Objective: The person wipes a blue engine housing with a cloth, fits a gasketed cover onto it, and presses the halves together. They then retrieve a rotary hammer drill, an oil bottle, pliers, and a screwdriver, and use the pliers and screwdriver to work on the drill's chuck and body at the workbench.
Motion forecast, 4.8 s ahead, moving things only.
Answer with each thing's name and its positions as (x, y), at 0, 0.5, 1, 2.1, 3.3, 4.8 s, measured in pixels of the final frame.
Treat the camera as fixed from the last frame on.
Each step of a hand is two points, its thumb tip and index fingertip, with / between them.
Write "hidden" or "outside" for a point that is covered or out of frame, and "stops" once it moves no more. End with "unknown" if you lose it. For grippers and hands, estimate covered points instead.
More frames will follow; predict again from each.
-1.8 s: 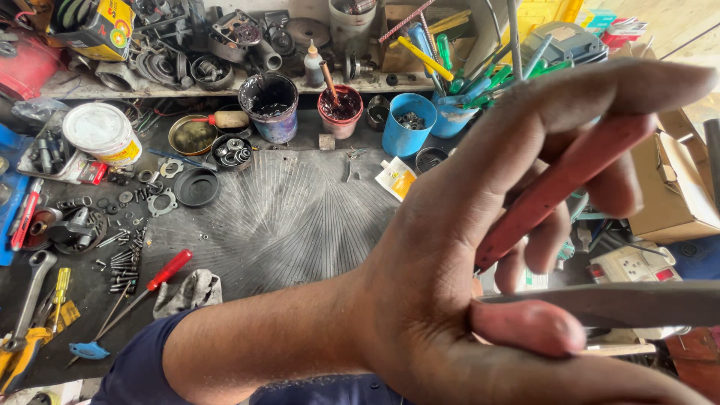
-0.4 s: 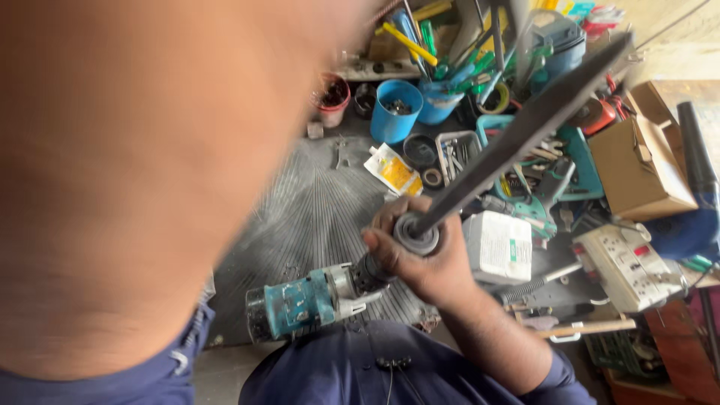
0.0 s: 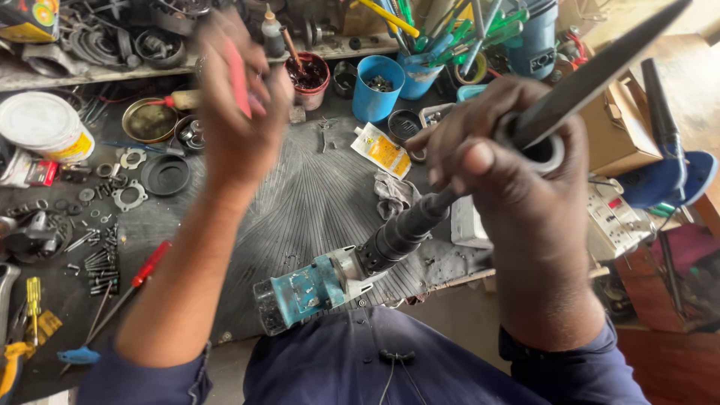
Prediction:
teal rotary hammer drill with chisel bit: (377, 250) (377, 250) (373, 253) (371, 220) (381, 207) (376, 208)
red-handled circlip pliers: (238, 79) (287, 215) stops
red-handled screwdriver: (133, 286) (133, 286) (133, 286) (133, 286) (133, 286) (219, 206)
dark cylindrical chuck sleeve: (531, 144) (386, 177) (354, 185) (323, 211) stops
left hand: (285, 85)/(244, 31) (367, 212)/(364, 178) (415, 276)/(398, 232) (374, 218)/(350, 203) (359, 240)/(352, 216) (201, 228)/(196, 221)
right hand: (471, 159)/(479, 166) (573, 135)/(577, 114) (350, 202)/(347, 174) (402, 247)/(400, 232) (352, 208)/(361, 182) (355, 218)/(364, 192)

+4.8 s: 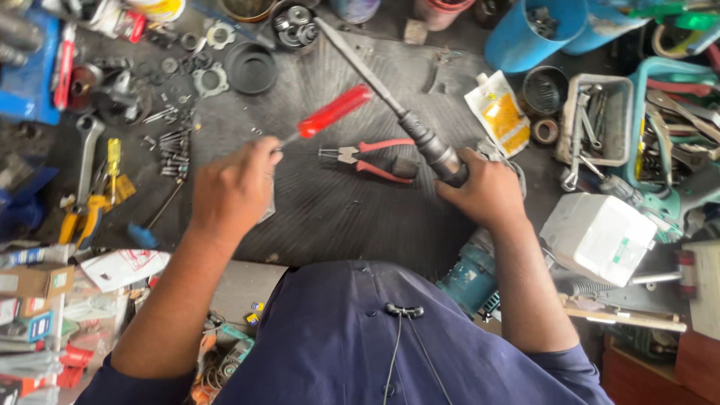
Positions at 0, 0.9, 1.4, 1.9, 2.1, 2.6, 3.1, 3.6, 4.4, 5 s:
teal rotary hammer drill with chisel bit: (467, 186) (461, 188) (460, 187) (459, 187) (460, 189) (544, 231) (537, 213) (516, 244) (407, 193) (406, 189)
red-handled screwdriver: (298, 135) (351, 142) (344, 148) (322, 141) (304, 164) (288, 151) (319, 166) (282, 176) (329, 84) (357, 91)
left hand: (274, 154)/(271, 144) (336, 168)/(334, 162) (327, 169)/(327, 161) (317, 163)/(315, 157) (310, 173)/(310, 165) (296, 181)/(306, 170) (307, 194)/(318, 182) (272, 195)/(280, 188) (327, 83)/(333, 75) (326, 98)/(334, 97)
right hand: (437, 187)/(458, 159) (432, 189)/(452, 160) (432, 189)/(451, 161) (430, 189)/(449, 158) (433, 190)/(451, 160) (528, 238)/(540, 207) (545, 203)/(580, 179) (510, 255)/(517, 226) (390, 173)/(394, 167) (390, 169)/(392, 166)

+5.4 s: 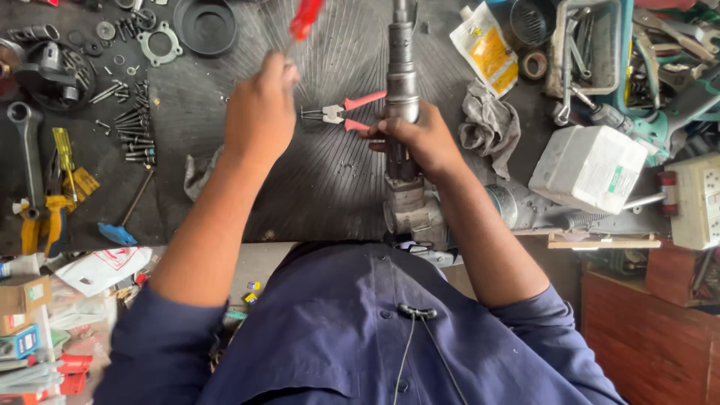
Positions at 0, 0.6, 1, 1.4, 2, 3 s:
teal rotary hammer drill with chisel bit: (403, 141) (423, 192) (320, 275) (242, 359) outside (71, 269)
red-handled screwdriver: (297, 36) (259, 95) stops
left hand: (293, 73)/(286, 67) (276, 172)/(272, 155) (339, 316)/(305, 263) (243, 398)/(234, 376) outside outside
right hand: (383, 124)/(382, 113) (403, 204)/(406, 173) (302, 272)/(310, 243) (231, 344)/(223, 313) (6, 341)/outside (47, 284)/(67, 254)

